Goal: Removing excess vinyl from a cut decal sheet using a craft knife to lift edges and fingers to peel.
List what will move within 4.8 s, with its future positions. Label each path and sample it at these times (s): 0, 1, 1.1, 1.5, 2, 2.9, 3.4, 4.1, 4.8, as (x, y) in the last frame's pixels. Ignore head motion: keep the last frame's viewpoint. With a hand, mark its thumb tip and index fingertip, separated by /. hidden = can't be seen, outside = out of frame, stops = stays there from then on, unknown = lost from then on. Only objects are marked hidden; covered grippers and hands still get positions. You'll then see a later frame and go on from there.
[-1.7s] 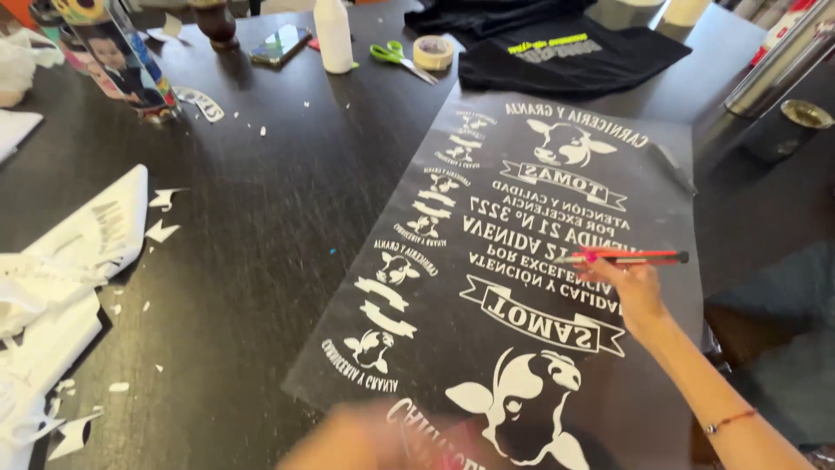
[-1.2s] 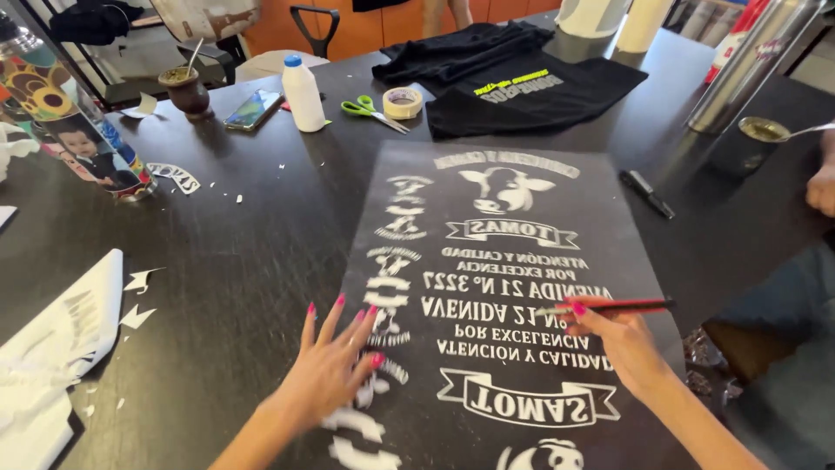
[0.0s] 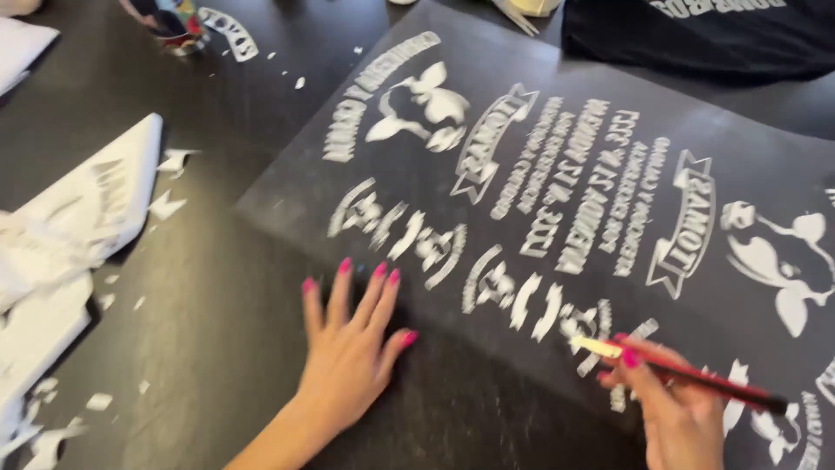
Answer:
clear decal sheet with white cow logos: (564, 213) (526, 278) stops
red and black craft knife: (678, 372) (664, 331) (630, 322) (625, 326) (623, 327) (619, 324) (615, 325) (621, 327) (627, 328)
left hand: (410, 335)/(395, 276) (530, 456)/(538, 414) (520, 433)/(528, 397) (519, 419)/(528, 383) (518, 427)/(534, 372) (527, 436)/(533, 372) (527, 433)/(534, 374) (525, 360)/(519, 356) (521, 358)/(519, 356)
right hand: (629, 363)/(625, 346) (630, 338)/(614, 338) (602, 325)/(592, 323) (582, 332)/(584, 333) (581, 335)/(583, 333) (579, 329)/(574, 335) (575, 329)/(571, 339) (582, 328)/(575, 329) (588, 327)/(585, 332)

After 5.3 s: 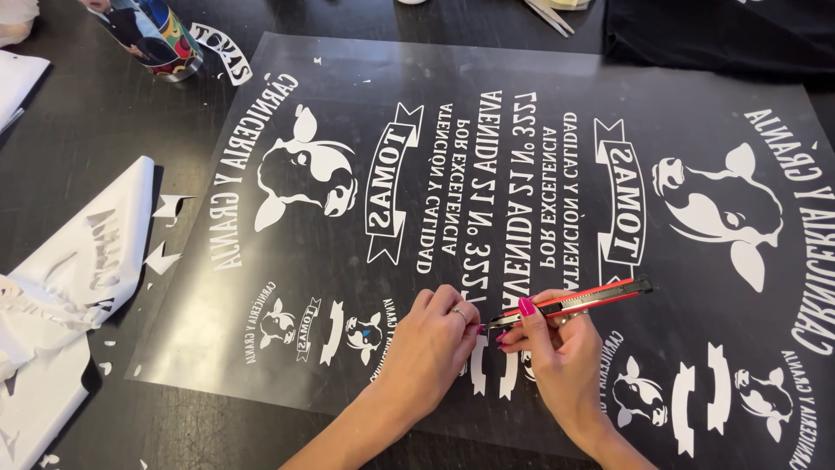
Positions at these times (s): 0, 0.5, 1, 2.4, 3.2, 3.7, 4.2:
left hand: (471, 325)/(469, 326) (469, 318)/(467, 316) (481, 312)/(478, 314) (478, 322)/(477, 320) (456, 300)/(460, 307) (445, 355)/(480, 317) (452, 357)/(483, 316)

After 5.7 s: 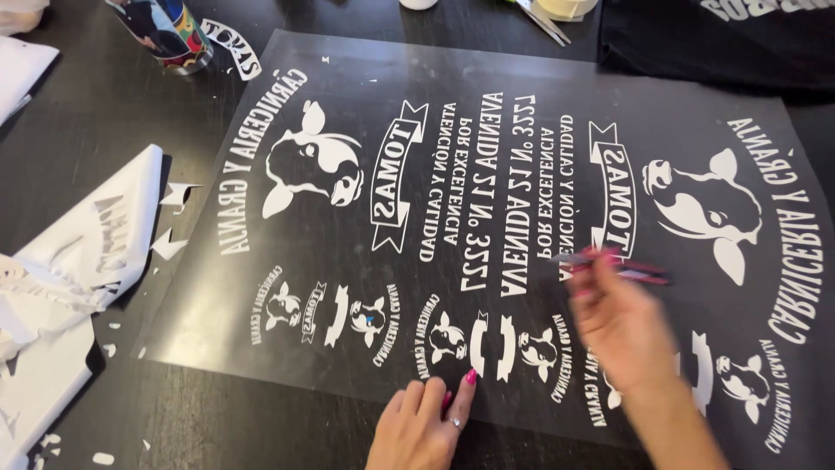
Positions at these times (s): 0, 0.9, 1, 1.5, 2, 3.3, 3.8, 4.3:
red and black craft knife: (613, 266) (595, 304) (593, 303) (593, 303) (595, 305) (595, 304) (600, 306) (600, 308)
left hand: (441, 400)/(473, 370) (473, 364)/(491, 328) (474, 365)/(493, 326) (479, 357)/(505, 327) (481, 357)/(506, 324) (503, 322)/(491, 323) stops
right hand: (599, 264)/(593, 256) (549, 297)/(550, 303) (549, 297)/(547, 302) (547, 294)/(545, 302) (549, 297)/(551, 300) (551, 298)/(548, 305) (557, 300)/(552, 301) (557, 302)/(554, 302)

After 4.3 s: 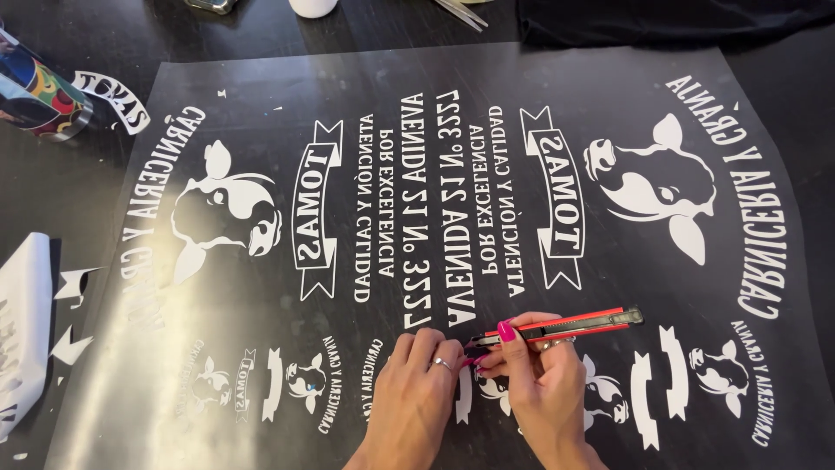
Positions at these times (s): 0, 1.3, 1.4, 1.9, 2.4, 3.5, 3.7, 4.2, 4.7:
red and black craft knife: (556, 329) (552, 332) (553, 330) (556, 330) (553, 331) (549, 331) (551, 330) (566, 394) (517, 399)
left hand: (452, 354)/(449, 358) (454, 360)/(450, 356) (453, 359)/(448, 357) (444, 352)/(445, 357) (458, 362)/(450, 353) (440, 354)/(441, 359) (441, 346)/(438, 354) outside/(299, 440) outside/(411, 447)
right hand: (508, 331)/(508, 328) (508, 335)/(505, 332) (509, 335)/(505, 331) (511, 334)/(507, 335) (504, 336)/(502, 338) (501, 335)/(496, 337) (506, 332)/(500, 334) (507, 374)/(507, 333) (469, 405)/(473, 396)

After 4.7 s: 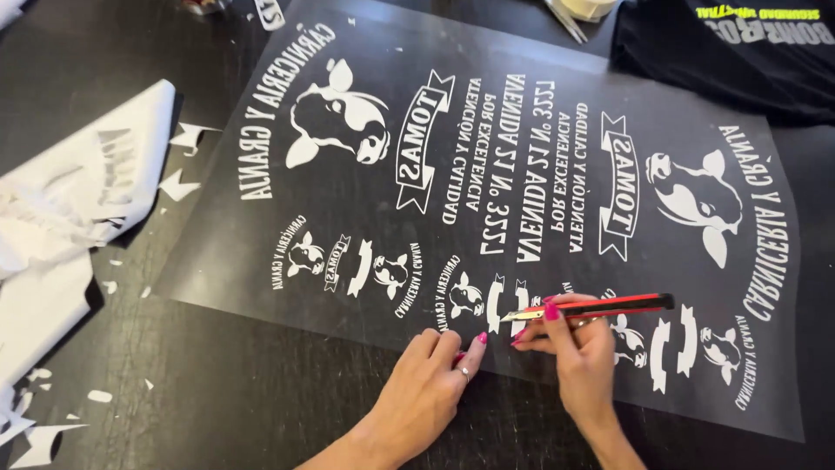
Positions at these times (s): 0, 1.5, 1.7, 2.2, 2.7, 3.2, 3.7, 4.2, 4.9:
left hand: (453, 359)/(482, 337) (451, 359)/(486, 327) (451, 361)/(485, 330) (450, 356)/(487, 327) (486, 337)/(492, 316) (494, 333)/(484, 325) (486, 319)/(479, 322) (490, 311)/(482, 318) (484, 321)/(479, 327)

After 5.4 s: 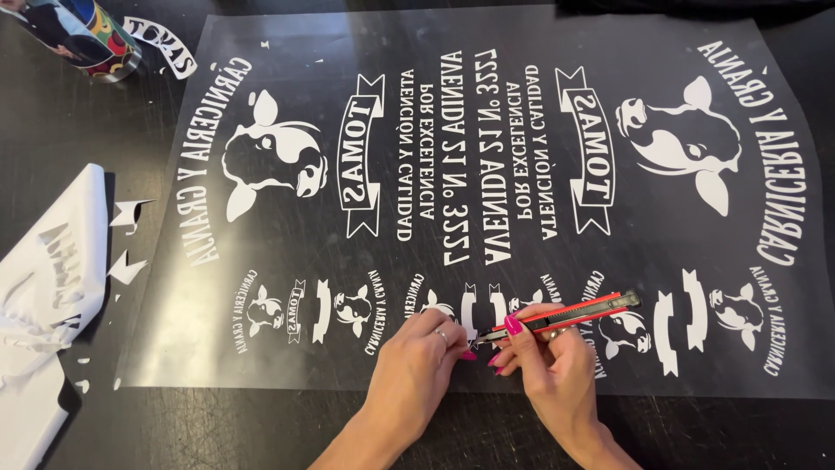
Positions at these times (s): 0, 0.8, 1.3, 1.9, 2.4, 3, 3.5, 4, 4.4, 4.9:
red and black craft knife: (558, 319) (561, 318) (560, 323) (554, 322) (562, 321) (598, 309) (677, 349) (580, 362) (586, 369) (572, 341)
left hand: (460, 347)/(454, 350) (455, 351)/(455, 345) (461, 341)/(463, 340) (446, 350)/(462, 349) (439, 359)/(452, 362) (468, 374)/(474, 364) (457, 377)/(467, 365) (470, 368)/(466, 364) (471, 372)/(457, 358) (450, 388)/(463, 357)
right hand: (514, 325)/(513, 322) (518, 323)/(514, 321) (511, 330)/(511, 326) (509, 330)/(509, 326) (517, 328)/(514, 327) (561, 307)/(551, 305) (624, 343)/(637, 326) (532, 361)/(534, 355) (536, 364)/(543, 358) (526, 337)/(529, 334)

